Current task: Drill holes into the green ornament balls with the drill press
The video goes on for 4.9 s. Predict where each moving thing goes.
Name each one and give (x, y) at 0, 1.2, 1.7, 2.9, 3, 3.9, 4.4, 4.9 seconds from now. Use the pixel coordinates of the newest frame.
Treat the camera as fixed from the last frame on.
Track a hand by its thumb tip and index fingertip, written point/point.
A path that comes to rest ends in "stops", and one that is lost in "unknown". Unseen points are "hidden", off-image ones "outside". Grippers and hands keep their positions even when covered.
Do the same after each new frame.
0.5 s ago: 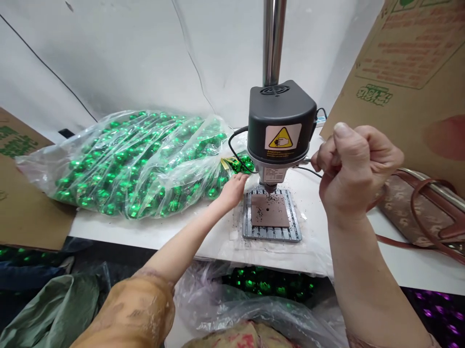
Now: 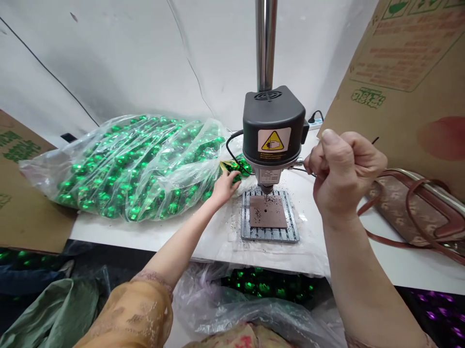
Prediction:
shiny green ornament ball: (236, 177) (265, 204) (268, 206) (267, 206) (263, 212) hidden hidden hidden
shiny green ornament ball: hidden hidden hidden hidden hidden (235, 173) (258, 199) (264, 203)
left hand: (239, 183)/(240, 176) (271, 212)/(265, 195) (274, 215)/(266, 197) (274, 214)/(264, 199) (273, 222)/(263, 208) (240, 181)/(240, 171) (261, 203)/(257, 189) (268, 210)/(263, 193)
right hand: (325, 133)/(329, 170) (328, 134)/(329, 172) (325, 150)/(333, 184) (321, 144)/(328, 180) (323, 133)/(330, 171) (325, 133)/(328, 171) (326, 133)/(329, 170) (330, 134)/(329, 169)

